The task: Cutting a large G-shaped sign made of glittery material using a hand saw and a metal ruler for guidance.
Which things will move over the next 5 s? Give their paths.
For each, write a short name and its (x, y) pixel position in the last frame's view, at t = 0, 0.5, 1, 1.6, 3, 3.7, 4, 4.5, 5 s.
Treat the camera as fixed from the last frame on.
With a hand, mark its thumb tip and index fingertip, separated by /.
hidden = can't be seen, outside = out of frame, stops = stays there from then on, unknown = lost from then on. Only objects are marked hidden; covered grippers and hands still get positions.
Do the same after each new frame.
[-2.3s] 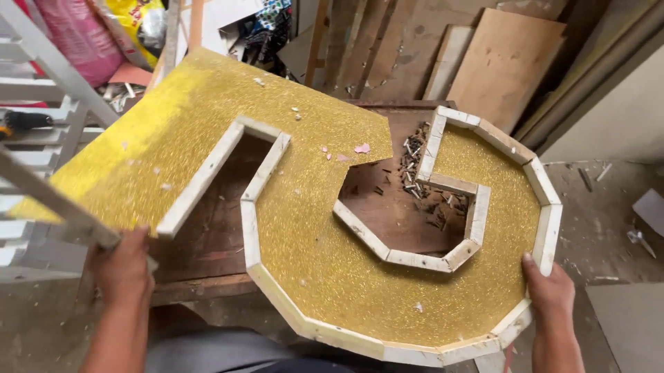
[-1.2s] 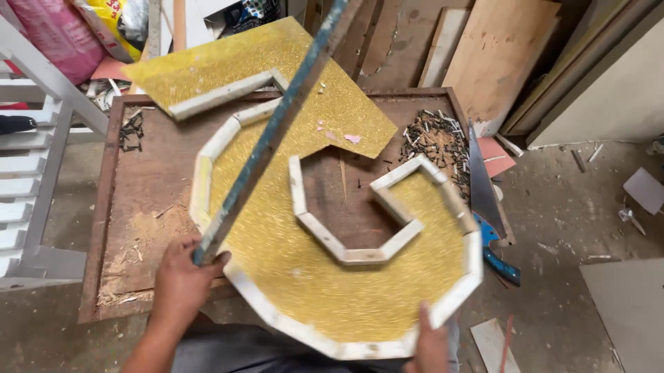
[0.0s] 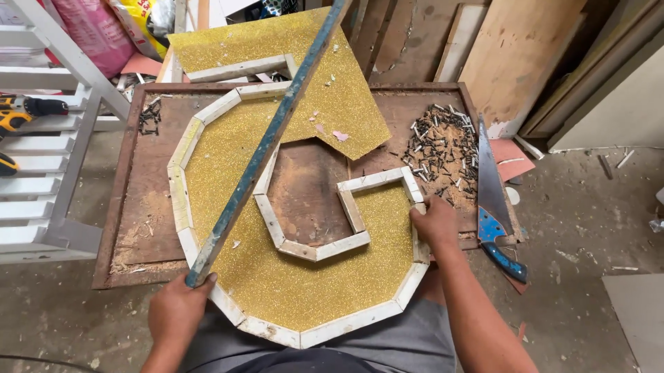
gold glitter sign with white wooden edging: (259, 130) (248, 130) (247, 123) (286, 124) (294, 120) stops
long blue-painted wooden strip: (278, 124) (213, 116) (247, 127) (239, 108) (438, 221) (447, 206) (446, 206) (452, 210) (452, 215)
left hand: (215, 275)/(200, 279) (129, 266)/(124, 268) (144, 287)/(145, 297) (142, 248)/(146, 249) (275, 149)/(241, 101) (293, 161)/(281, 132) (295, 159)/(293, 137) (304, 157)/(297, 140) (302, 150)/(295, 143)
right hand: (410, 210)/(419, 207) (358, 263)/(378, 269) (359, 159)/(370, 152) (398, 181)/(415, 177) (443, 238)/(437, 212) (450, 216)/(440, 196) (455, 223)/(446, 201) (453, 229)/(451, 204) (489, 267)/(507, 259)

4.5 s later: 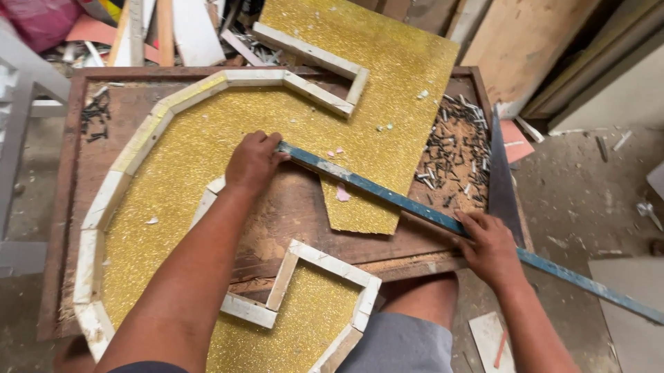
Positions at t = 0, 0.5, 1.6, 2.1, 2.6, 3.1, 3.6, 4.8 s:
long blue-painted wooden strip: (462, 228) (458, 229) (455, 245) (451, 242) (440, 239) (427, 228) (425, 229) (439, 232)
hand saw with blue handle: (503, 189) (502, 202) (653, 350) (412, 136) stops
left hand: (289, 162)/(279, 141) (285, 152)/(277, 144) (287, 164)/(281, 145) (275, 146)/(275, 138) (262, 153)/(268, 130) (268, 164)/(266, 126) (265, 137)/(271, 127) (271, 146)/(271, 146)
right hand: (459, 243)/(458, 216) (494, 280)/(514, 273) (566, 348)/(585, 360) (405, 189)/(426, 180) (399, 227)/(394, 209) (404, 225)/(396, 204) stops

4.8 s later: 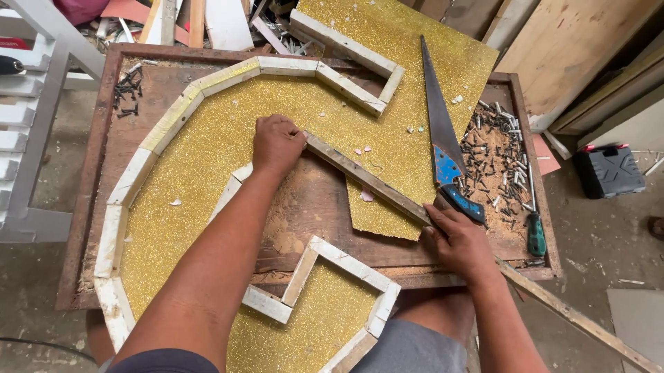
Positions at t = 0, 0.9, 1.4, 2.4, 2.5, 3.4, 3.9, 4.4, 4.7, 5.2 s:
long blue-painted wooden strip: (467, 242) (466, 248) (468, 244) (467, 245) (467, 246) (473, 226) stops
left hand: (300, 138)/(299, 138) (303, 143)/(303, 137) (304, 140)/(304, 134) (302, 139)/(307, 133) (303, 139)/(306, 134) (321, 140)/(307, 127) stops
right hand: (427, 230)/(424, 206) (430, 229)/(419, 215) (428, 227)/(419, 207) (421, 228)/(416, 203) (423, 227)/(418, 202) (363, 193)/(364, 184) (362, 189)/(366, 189) (374, 207)/(378, 203) (363, 201)/(360, 197) (366, 186)/(365, 188)

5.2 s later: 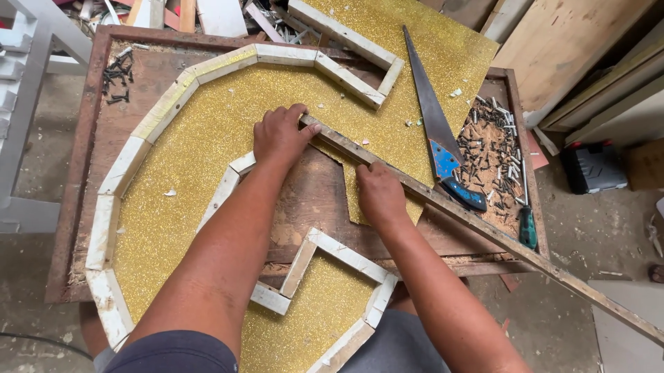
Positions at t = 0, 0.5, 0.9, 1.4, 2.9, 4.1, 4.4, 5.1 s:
right hand: (363, 179)/(362, 181) (365, 195)/(365, 184) (353, 194)/(364, 187) (362, 182)/(367, 184) (370, 186)/(359, 184) (366, 185)/(365, 182) (367, 186)/(365, 180) (388, 231)/(385, 223)

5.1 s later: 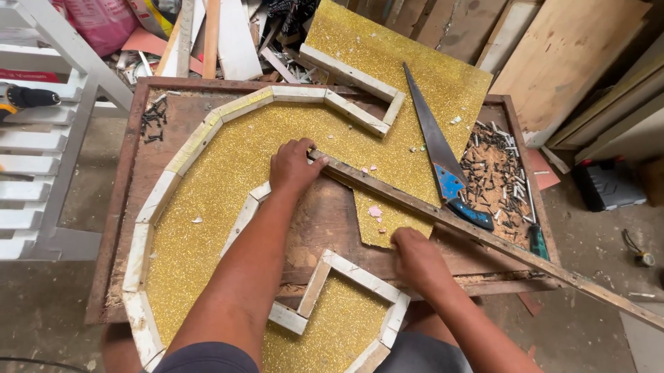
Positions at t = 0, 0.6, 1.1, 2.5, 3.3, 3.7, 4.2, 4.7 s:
long blue-painted wooden strip: (479, 234) (476, 232) (474, 254) stops
left hand: (327, 162)/(314, 152) (319, 157)/(313, 157) (314, 157)/(314, 153) (312, 158)/(315, 153) (312, 174)/(303, 138) stops
right hand: (398, 252)/(394, 245) (469, 240)/(470, 219) (462, 257)/(461, 239) (417, 233)/(419, 213) (370, 210)/(358, 186) stops

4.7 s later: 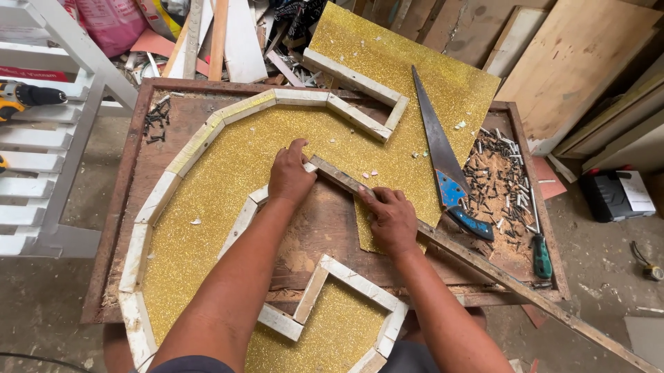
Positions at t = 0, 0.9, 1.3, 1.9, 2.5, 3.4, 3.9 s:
long blue-painted wooden strip: (472, 259) (473, 261) (477, 262) (479, 262) (482, 264) (489, 270) (489, 270)
hand saw with blue handle: (444, 161) (444, 161) (444, 161) (444, 161) (444, 161) (444, 177) (371, 243)
left hand: (309, 176)/(306, 146) (311, 177)/(315, 156) (316, 180)/(319, 164) (314, 179)/(319, 162) (359, 181)/(320, 157) (351, 182)/(316, 160) (354, 181)/(318, 163)
right hand: (371, 217)/(358, 190) (371, 217)/(357, 191) (370, 216)/(357, 191) (371, 216)/(357, 193) (369, 212)/(357, 191) (407, 262)/(416, 256) (366, 311)/(384, 281)

